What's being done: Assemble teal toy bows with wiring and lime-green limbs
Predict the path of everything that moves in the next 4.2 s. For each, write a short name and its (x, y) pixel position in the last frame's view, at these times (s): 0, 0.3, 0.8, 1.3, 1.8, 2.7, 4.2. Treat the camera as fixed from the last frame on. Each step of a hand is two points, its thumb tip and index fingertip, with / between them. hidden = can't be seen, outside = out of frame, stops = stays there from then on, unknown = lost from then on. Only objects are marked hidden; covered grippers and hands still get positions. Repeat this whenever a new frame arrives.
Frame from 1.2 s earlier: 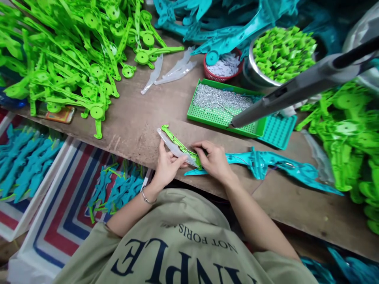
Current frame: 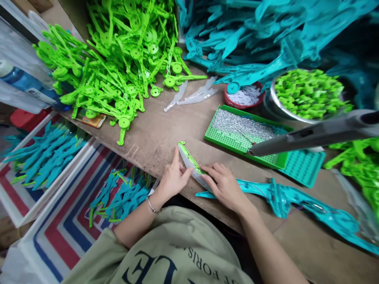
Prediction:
lime-green limb cover half: hidden hidden hidden hidden (163, 140) (207, 149) (193, 162)
left hand: (193, 169)/(178, 146) (189, 162)/(180, 146) (158, 106)/(161, 100) (165, 112)/(163, 109) (159, 154)/(154, 143) (174, 144)/(175, 136) (185, 146)/(180, 137)
right hand: (202, 175)/(197, 168) (202, 175)/(197, 169) (202, 174)/(198, 169) (202, 173)/(198, 169) (202, 171)/(199, 169) (209, 168)/(210, 152) (190, 160)/(190, 154)

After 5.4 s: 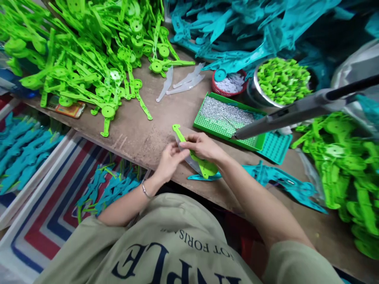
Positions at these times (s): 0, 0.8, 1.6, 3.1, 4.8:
teal bow body with wires: (262, 174) (272, 173) (250, 168) (267, 167) (250, 159)
clear plastic blade insert: (191, 162) (182, 150) (190, 149) (188, 156) (184, 147)
lime-green limb cover half: (191, 151) (189, 148) (195, 144) (191, 150) (190, 144)
grey electric screwdriver: (287, 114) (287, 114) (287, 114) (287, 114) (318, 110)
left hand: (191, 149)/(184, 143) (210, 164)/(202, 160) (211, 168)/(209, 161) (194, 140)/(182, 139) (206, 173)/(207, 150)
right hand: (177, 146)/(181, 148) (206, 169)/(203, 165) (212, 162)/(206, 161) (202, 162)/(197, 161) (263, 105)/(271, 104)

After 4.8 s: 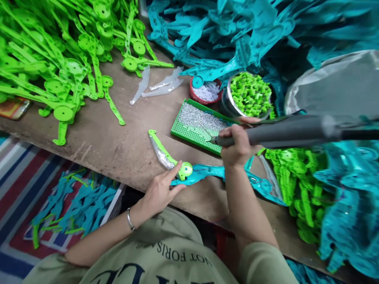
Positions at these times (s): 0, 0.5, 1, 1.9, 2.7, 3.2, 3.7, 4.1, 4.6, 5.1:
teal bow body with wires: (223, 173) (221, 178) (220, 184) (223, 168) (226, 176) (231, 170) (229, 166) (228, 167) (221, 171) (221, 172)
grey electric screwdriver: (278, 132) (241, 184) (250, 158) (262, 125) (202, 141) (253, 121) (238, 118) (234, 119) (189, 108) (155, 105)
left hand: (183, 185)/(183, 161) (184, 186)/(184, 162) (181, 184)/(184, 162) (183, 184)/(183, 159) (184, 188)/(182, 178) (184, 187)/(183, 161) (182, 185)/(182, 160) (182, 186)/(183, 159) (187, 189)/(184, 163) (187, 190)/(184, 164)
right hand: (233, 122)/(241, 120) (194, 174)/(202, 165) unknown

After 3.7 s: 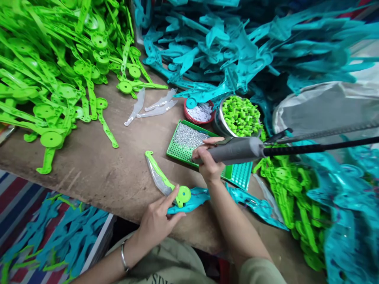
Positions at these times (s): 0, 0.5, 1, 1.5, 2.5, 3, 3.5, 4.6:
teal bow body with wires: (228, 193) (227, 194) (221, 197) (221, 198) (197, 195) (194, 191) (191, 187) (169, 192)
clear plastic blade insert: (158, 181) (158, 180) (159, 180) (161, 181) (128, 173) (117, 173) (106, 173) (106, 173)
lime-green limb cover half: (164, 177) (164, 177) (165, 177) (167, 178) (133, 169) (123, 168) (111, 166) (111, 166)
grey electric screwdriver: (234, 151) (231, 151) (193, 149) (160, 140) (253, 159) stops
left hand: (180, 213)/(180, 184) (180, 213)/(180, 184) (186, 217)/(181, 188) (186, 218)/(182, 188) (139, 198)/(144, 180) unknown
right hand: (199, 147)/(207, 144) (198, 147)/(206, 143) (156, 148)/(160, 151) (132, 147)/(143, 144) (221, 184)/(230, 162) (290, 197)/(284, 190) (288, 195)/(287, 186) (255, 242)/(243, 233)

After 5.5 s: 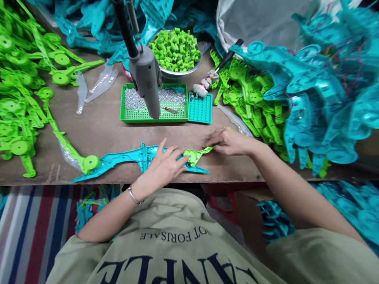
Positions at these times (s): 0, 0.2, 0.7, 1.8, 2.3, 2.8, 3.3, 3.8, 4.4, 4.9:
teal bow body with wires: (144, 157) (144, 157) (129, 159) (143, 160) stops
lime-green limb base half: (203, 152) (203, 151) (210, 147) (204, 148) (204, 148) (204, 148) (207, 149) (200, 161) stops
left hand: (185, 167)/(188, 157) (185, 167)/(186, 160) (168, 156)/(172, 144) (149, 173)/(146, 156) (188, 177)/(186, 178) (192, 146)/(194, 142) (201, 175)/(203, 151) (204, 186)/(203, 163) stops
right hand: (213, 146)/(202, 149) (212, 149)/(200, 148) (200, 164)/(194, 168) (169, 201)/(160, 196) (184, 159)/(188, 153) (195, 167)/(191, 165) (203, 146)/(206, 142) (201, 158)/(200, 155) (205, 156)/(198, 155) (204, 155)/(196, 154)

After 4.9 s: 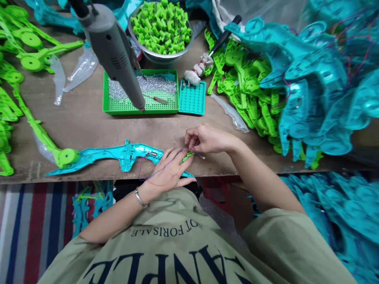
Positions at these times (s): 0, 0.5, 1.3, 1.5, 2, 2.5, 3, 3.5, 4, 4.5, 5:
teal bow body with wires: (127, 155) (126, 155) (127, 155) (127, 155) (127, 155) (127, 155) (127, 155) (127, 155) (119, 151) (116, 148) (116, 148)
clear plastic blade insert: (44, 151) (44, 151) (44, 151) (44, 151) (44, 151) (44, 151) (44, 151) (44, 151) (40, 132) (39, 128) (38, 128)
lime-green limb cover half: (50, 144) (50, 144) (50, 144) (50, 144) (50, 144) (50, 144) (50, 144) (50, 144) (46, 126) (46, 123) (45, 123)
lime-green limb base half: (188, 155) (188, 155) (193, 154) (193, 154) (195, 153) (197, 149) (197, 149) (193, 151) (187, 159) (181, 160) (179, 161)
left hand: (196, 181)/(195, 158) (195, 181)/(195, 154) (190, 196)/(204, 190) (201, 243)/(218, 236) (192, 171)/(189, 167) (185, 166)/(189, 162) (114, 162)/(100, 154) (193, 187)/(194, 168) (186, 187)/(185, 160) (183, 187)/(180, 162) (182, 186)/(182, 160)
right hand: (194, 149)/(186, 148) (196, 149)/(187, 147) (195, 153)/(188, 153) (194, 153)/(188, 154) (201, 154)/(193, 156) (199, 165)/(190, 166) (214, 169)/(205, 170) (194, 145)/(195, 142) (184, 156)/(182, 153) (183, 157)/(177, 153) (184, 156)/(178, 150)

